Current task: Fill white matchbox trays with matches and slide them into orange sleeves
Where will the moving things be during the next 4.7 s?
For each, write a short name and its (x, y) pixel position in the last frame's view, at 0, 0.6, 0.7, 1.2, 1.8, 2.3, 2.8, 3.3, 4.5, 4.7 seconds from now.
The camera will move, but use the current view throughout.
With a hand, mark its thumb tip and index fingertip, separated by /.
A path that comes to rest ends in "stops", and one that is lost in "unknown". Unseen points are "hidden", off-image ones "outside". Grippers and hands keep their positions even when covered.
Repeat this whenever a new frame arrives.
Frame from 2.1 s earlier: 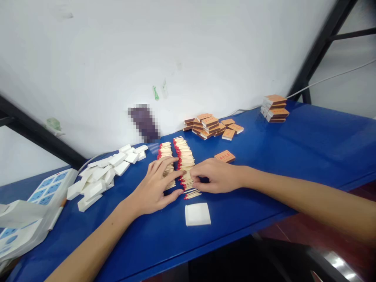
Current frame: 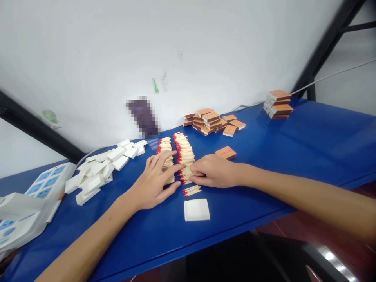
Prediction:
small bunch of red-tipped matches: (192, 191) (192, 191) (192, 191) (192, 191) (191, 189) (191, 187) (191, 184) stops
left hand: (177, 182)/(185, 166) (178, 182)/(185, 167) (178, 182)/(185, 166) (176, 181)/(185, 167) (174, 185)/(185, 181) (183, 196)/(190, 190) (187, 214)/(190, 197) (191, 219)/(187, 206) (184, 183)/(185, 183) (186, 185)/(186, 184)
right hand: (193, 179)/(206, 178) (190, 181)/(206, 179) (191, 177)/(205, 177) (192, 179)/(206, 176) (195, 195)/(194, 184) (196, 191)/(199, 185) (195, 188)/(199, 184) (194, 188)/(197, 184) (192, 186)/(192, 185) (192, 186)/(193, 183)

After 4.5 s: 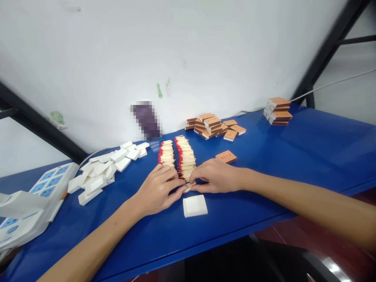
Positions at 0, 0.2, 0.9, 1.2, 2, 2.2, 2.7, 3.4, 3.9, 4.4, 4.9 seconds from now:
left hand: (185, 186)/(186, 185) (188, 188)/(187, 186) (183, 187)/(187, 187) (183, 188)/(187, 188) (185, 189)/(187, 187) (186, 191)/(187, 187) (185, 190)/(184, 189) (185, 188)/(183, 187) (184, 186)/(182, 187) stops

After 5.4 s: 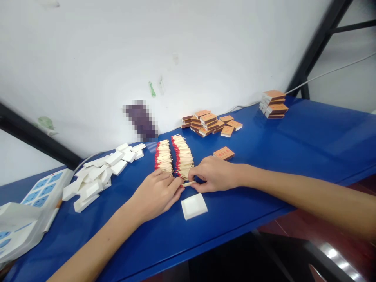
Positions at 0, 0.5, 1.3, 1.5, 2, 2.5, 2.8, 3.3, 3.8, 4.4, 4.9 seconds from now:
white matchbox tray: (194, 206) (194, 206) (194, 206) (194, 206) (194, 206) (194, 206) (194, 206) (194, 206) (195, 207) (194, 204) (194, 198)
small bunch of red-tipped matches: (189, 183) (189, 184) (188, 183) (188, 184) (189, 184) (190, 185) (194, 195) (194, 201) stops
left hand: (183, 187)/(178, 188) (183, 187)/(177, 188) (182, 186)/(176, 188) (182, 187)/(176, 189) (183, 187)/(177, 189) (184, 190)/(177, 192) (185, 199)/(181, 202) (186, 204)/(182, 210) (190, 217)/(189, 207) (190, 212)/(191, 202) (192, 207)/(190, 199)
right hand: (194, 186)/(196, 185) (195, 186)/(196, 186) (195, 185)/(196, 185) (195, 185)/(196, 185) (195, 186)/(197, 185) (197, 188)/(199, 188) (202, 200)/(204, 198) (202, 203)/(206, 203) (203, 203)/(207, 204) (202, 202)/(204, 200) (200, 199)/(197, 199)

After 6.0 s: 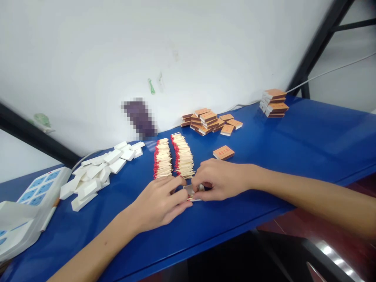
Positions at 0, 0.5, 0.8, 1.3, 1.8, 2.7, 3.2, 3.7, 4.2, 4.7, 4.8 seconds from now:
white matchbox tray: (193, 193) (194, 193) (193, 194) (188, 185) (186, 182) (189, 185) (189, 187) (193, 195) (193, 201) stops
small bunch of red-tipped matches: (193, 197) (194, 197) (194, 198) (188, 189) (185, 186) (190, 189) (189, 191) (193, 199) (193, 206) stops
left hand: (189, 202)/(182, 203) (189, 202)/(187, 198) (189, 202)/(191, 196) (185, 191)/(186, 185) (182, 188)/(184, 182) (184, 192)/(185, 190) (185, 195)/(187, 187) (190, 205)/(187, 197) (175, 181)/(178, 182) (179, 188)/(183, 187) (179, 189)/(183, 188)
right hand: (196, 198)/(201, 199) (202, 195)/(202, 198) (203, 195)/(201, 196) (199, 187)/(195, 184) (195, 183)/(197, 184) (197, 187)/(199, 188) (198, 189)/(200, 191) (197, 177)/(196, 180) (194, 179)/(194, 180) (197, 178)/(196, 180) (198, 179)/(196, 181)

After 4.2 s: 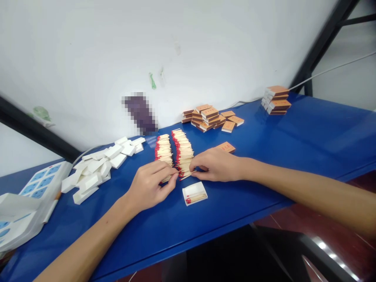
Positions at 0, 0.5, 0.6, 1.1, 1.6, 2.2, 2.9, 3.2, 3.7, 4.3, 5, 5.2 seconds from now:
left hand: (176, 175)/(179, 176) (180, 183)/(184, 182) (180, 183)/(183, 182) (182, 183)/(185, 181) (182, 183)/(185, 178) (180, 183)/(185, 177) (172, 177)/(183, 177) (172, 177)/(185, 179) (172, 178)/(184, 177) (171, 174)/(180, 176) (172, 178)/(183, 178) (171, 179)/(184, 179)
right hand: (195, 175)/(195, 176) (198, 173)/(197, 176) (198, 174)/(197, 176) (197, 178)/(197, 181) (197, 180)/(192, 180) (196, 181)/(194, 184) (196, 180)/(190, 181) (197, 180)/(193, 182) (195, 181)/(192, 183) (195, 180)/(194, 182) (196, 180)/(189, 182) (195, 176)/(194, 177)

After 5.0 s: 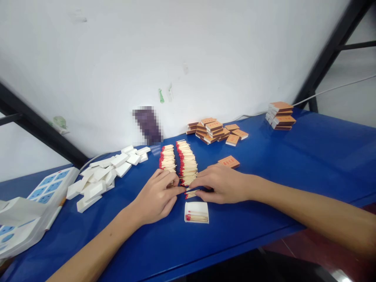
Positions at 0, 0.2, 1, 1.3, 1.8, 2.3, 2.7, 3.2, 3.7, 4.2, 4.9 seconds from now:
left hand: (175, 191)/(187, 192) (175, 192)/(188, 193) (175, 189)/(186, 188) (176, 192)/(187, 191) (175, 189)/(187, 187) (176, 187)/(187, 183) (176, 188)/(185, 185) (177, 189)/(187, 184) (177, 190)/(187, 188) (179, 192)/(187, 190) (184, 196)/(189, 192)
right hand: (200, 195)/(193, 196) (199, 190)/(198, 191) (199, 191)/(198, 193) (199, 191)/(199, 193) (199, 195)/(199, 197) (199, 193)/(194, 196) (200, 189)/(197, 192) (200, 188)/(203, 192) (202, 188)/(206, 194) (200, 191)/(200, 195) (197, 203)/(197, 195)

